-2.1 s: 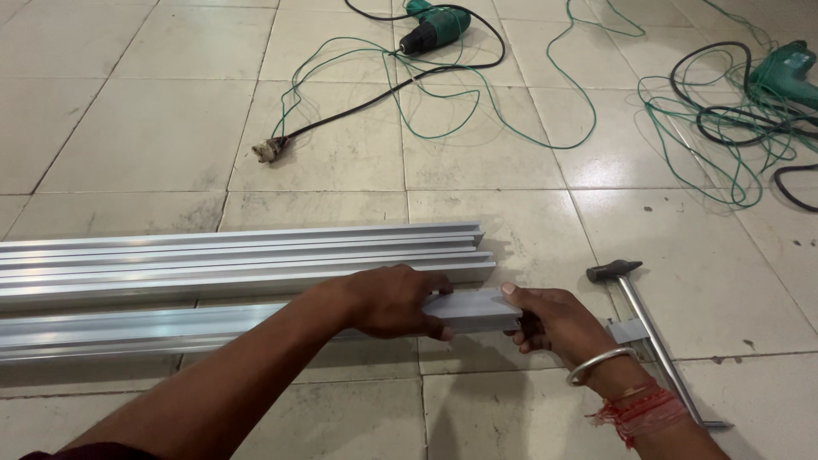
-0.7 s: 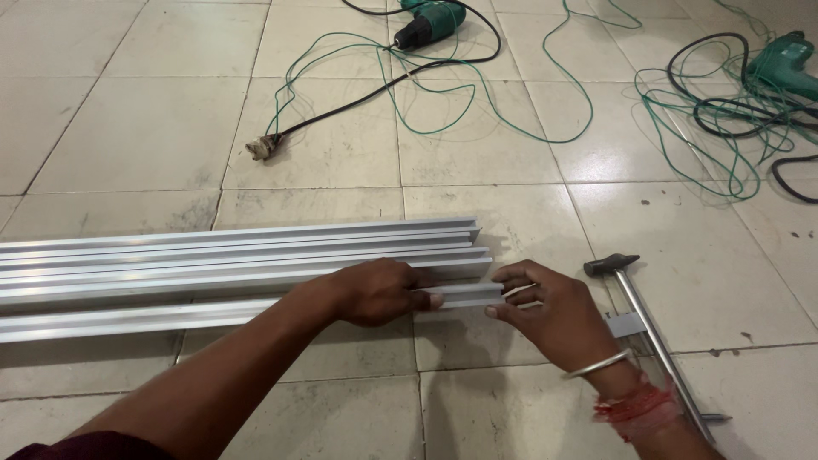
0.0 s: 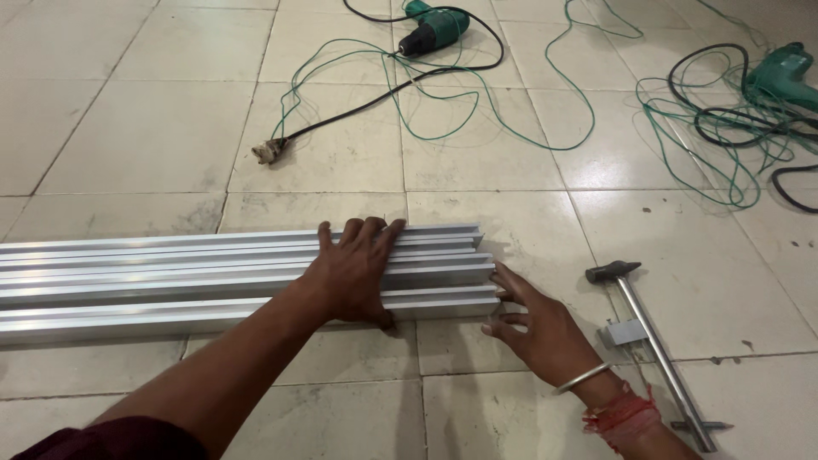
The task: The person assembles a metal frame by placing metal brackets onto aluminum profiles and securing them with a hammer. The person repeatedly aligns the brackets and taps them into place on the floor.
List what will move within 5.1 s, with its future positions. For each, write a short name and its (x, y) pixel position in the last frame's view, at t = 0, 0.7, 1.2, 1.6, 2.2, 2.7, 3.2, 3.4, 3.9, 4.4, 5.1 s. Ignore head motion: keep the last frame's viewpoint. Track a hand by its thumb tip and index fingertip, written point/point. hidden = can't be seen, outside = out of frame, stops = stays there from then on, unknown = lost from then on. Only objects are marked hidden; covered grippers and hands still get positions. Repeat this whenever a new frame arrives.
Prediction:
steel-handled hammer: (649, 335) (649, 335) (651, 339) (619, 332) (539, 305) (549, 308) (545, 317) (549, 322) (564, 306) (545, 296) (540, 303)
small metal bracket: (624, 332) (624, 332) (624, 332) (592, 298) (493, 282) (478, 279) (481, 292) (483, 296) stops
left hand: (390, 339)/(396, 222) (428, 322)/(447, 259) (420, 310)/(441, 279) (505, 329)/(490, 294) (497, 283)/(476, 288) (467, 290)/(462, 261) (466, 303)/(467, 277) (469, 308)/(470, 281) (472, 311)/(477, 290) (466, 311)/(468, 283) (469, 317)/(470, 292)
right hand: (484, 326)/(495, 255) (604, 307)/(607, 273) (640, 351)/(635, 292) (593, 312)/(588, 295) (528, 301)/(542, 235) (514, 291)/(512, 289) (509, 303)/(503, 301) (509, 308)/(505, 306) (496, 299)/(519, 291) (493, 306)/(517, 296) (495, 311)/(514, 307)

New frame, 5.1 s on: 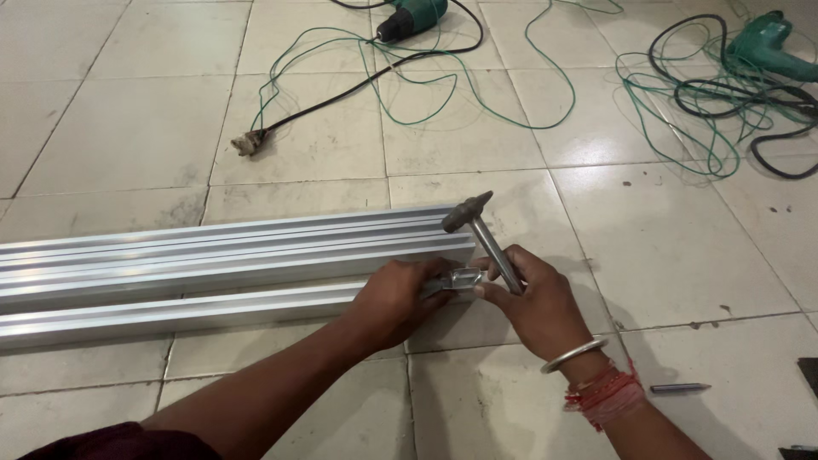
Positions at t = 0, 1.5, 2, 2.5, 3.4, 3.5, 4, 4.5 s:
steel-handled hammer: (507, 271) (558, 248) (551, 249) (554, 250) (549, 246) stops
small metal bracket: (465, 277) (444, 279) (444, 278) (446, 280) (439, 280) (439, 280) (436, 280) (424, 281)
left hand: (455, 297)/(455, 273) (440, 299)/(430, 274) (439, 300)/(431, 277) (440, 301)/(428, 276) (434, 301)/(424, 273) (434, 302)/(424, 274) (431, 301)/(423, 273) (420, 301)/(413, 271)
right hand: (480, 289)/(499, 285) (560, 237)/(536, 235) (551, 240)/(530, 240) (555, 238)/(532, 233) (551, 242)/(528, 239) (552, 241)/(530, 239) (549, 245)/(528, 241) (539, 241)/(519, 248)

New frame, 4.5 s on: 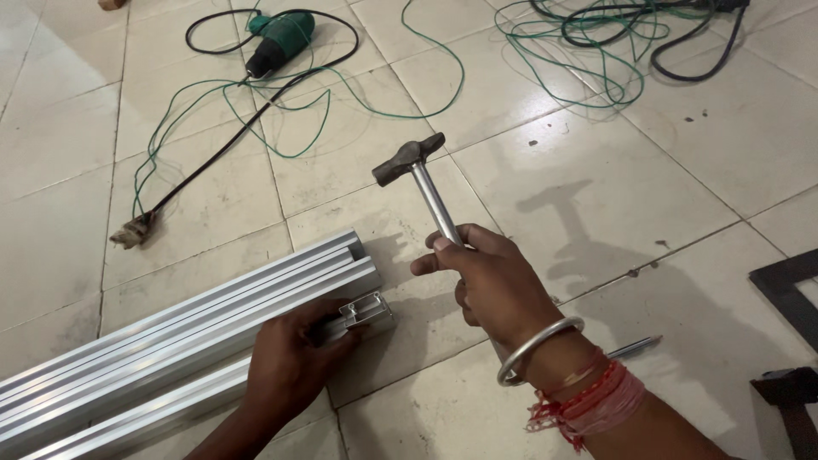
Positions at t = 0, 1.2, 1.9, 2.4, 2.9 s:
steel-handled hammer: (454, 240) (474, 246) (486, 261) (486, 300) (485, 275)
small metal bracket: (364, 309) (384, 304) (398, 294) (401, 288) (403, 288)
left hand: (361, 334)/(349, 302) (381, 327)/(368, 302) (394, 318)/(381, 291) (400, 314)/(386, 286) (398, 306)/(386, 285)
right hand: (442, 240)/(430, 251) (464, 248)/(453, 251) (512, 300)/(504, 258) (526, 335)/(497, 287) (515, 332)/(489, 280)

